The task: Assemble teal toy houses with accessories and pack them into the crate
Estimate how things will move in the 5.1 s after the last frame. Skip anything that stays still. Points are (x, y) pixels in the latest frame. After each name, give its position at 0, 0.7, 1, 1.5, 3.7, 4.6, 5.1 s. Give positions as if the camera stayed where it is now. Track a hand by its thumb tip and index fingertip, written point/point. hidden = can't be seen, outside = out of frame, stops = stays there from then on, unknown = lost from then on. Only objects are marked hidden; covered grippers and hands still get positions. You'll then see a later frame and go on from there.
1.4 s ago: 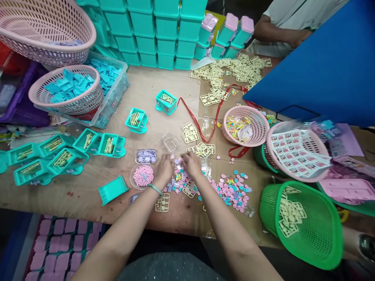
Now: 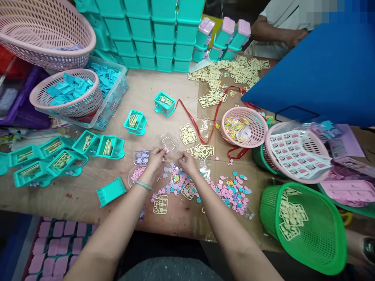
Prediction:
bunch of small pink square pieces: (165, 151) (168, 142) stops
handful of small pink pieces: hidden hidden hidden hidden (95, 174) (87, 190) (109, 170)
left hand: (170, 149)/(167, 151) (176, 167)/(180, 164) (181, 168)/(184, 166) (201, 175)/(200, 173) (87, 166)/(91, 164) (87, 180)/(85, 182) (103, 166)/(109, 161)
right hand: (180, 159)/(180, 158) (186, 167)/(184, 168) (213, 168)/(212, 165) (223, 177)/(222, 179) (97, 169)/(103, 165) (112, 170)/(116, 171) (100, 173)/(106, 170)

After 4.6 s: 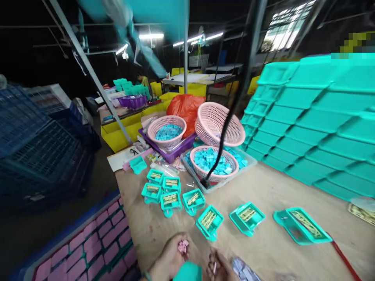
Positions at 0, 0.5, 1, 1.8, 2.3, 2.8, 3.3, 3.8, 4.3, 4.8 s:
handful of small pink pieces: (183, 247) (218, 253) outside hidden hidden hidden hidden hidden hidden hidden
left hand: (186, 234)/(186, 236) (213, 241)/(219, 241) (247, 270)/(252, 267) unknown
right hand: (214, 251)/(212, 252) (214, 252)/(213, 249) outside unknown

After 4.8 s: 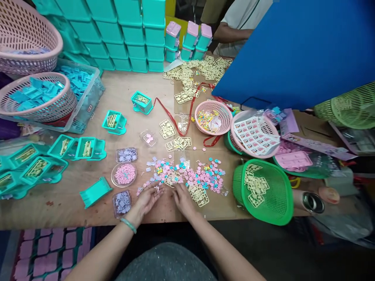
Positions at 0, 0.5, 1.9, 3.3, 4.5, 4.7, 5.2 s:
left hand: (159, 189)/(159, 182) (163, 183)/(162, 179) (181, 182)/(180, 181) (205, 170)/(206, 169) (182, 183)/(184, 182) (183, 174)/(190, 176) (175, 168)/(178, 167)
right hand: (175, 191)/(170, 185) (181, 168)/(179, 169) (204, 172)/(200, 170) (218, 171)/(214, 168) (208, 177)/(207, 174) (206, 175)/(203, 175) (200, 177)/(197, 177)

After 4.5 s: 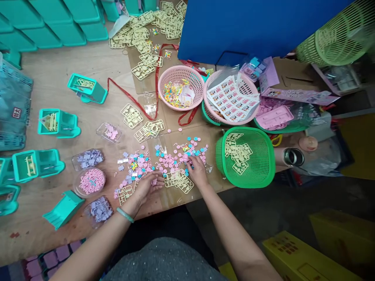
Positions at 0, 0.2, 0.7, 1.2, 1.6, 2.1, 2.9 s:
small clear plastic tray: (109, 132) (109, 132) (109, 132) (111, 133) (117, 137) (166, 135) (169, 135)
left hand: (159, 175)/(162, 174) (158, 165)/(166, 166) (146, 163)/(149, 160) (100, 125)/(95, 119) (105, 136)/(106, 136) (157, 137)/(157, 137) (129, 159)/(130, 154)
right hand: (188, 161)/(187, 157) (186, 159)/(183, 159) (179, 163)/(177, 163) (182, 160)/(180, 159) (178, 158)/(179, 160) (190, 149)/(188, 145) (198, 151)/(199, 149)

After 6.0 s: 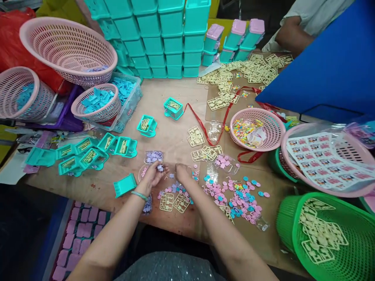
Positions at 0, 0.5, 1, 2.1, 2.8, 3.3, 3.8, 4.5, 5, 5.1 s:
handful of lavender plastic panels: hidden hidden hidden hidden (258, 60) (258, 60) (258, 60) (244, 66) (236, 86) (235, 89)
handful of small lavender tiles: hidden (159, 164) (150, 159) hidden hidden hidden hidden hidden hidden hidden
few small lavender tiles: hidden hidden hidden hidden hidden (154, 169) (155, 159) hidden hidden hidden
right hand: (172, 170)/(177, 170) (176, 160)/(175, 159) (165, 151)/(156, 151) (190, 176)/(187, 173) unknown

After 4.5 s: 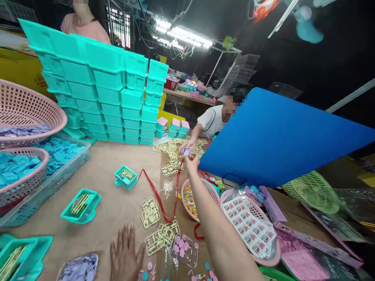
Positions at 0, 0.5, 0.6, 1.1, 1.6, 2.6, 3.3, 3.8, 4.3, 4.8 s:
teal toy house with cream parts inside: (126, 177) (126, 177) (126, 177) (126, 177) (126, 177) (123, 194) outside outside outside outside
handful of lavender plastic panels: (186, 151) (184, 163) (184, 164) (186, 172) (146, 240) outside outside outside outside outside
left hand: (140, 245)/(132, 229) (144, 247)/(135, 230) (144, 248)/(135, 229) (150, 253)/(137, 230) (124, 211)/(126, 197) (123, 192)/(121, 186) outside outside outside outside
right hand: (186, 152)/(193, 152) (180, 158)/(184, 158) (180, 159)/(185, 159) (185, 171)/(184, 168) (147, 232)/(145, 225) (153, 270)/(152, 269) outside outside outside outside

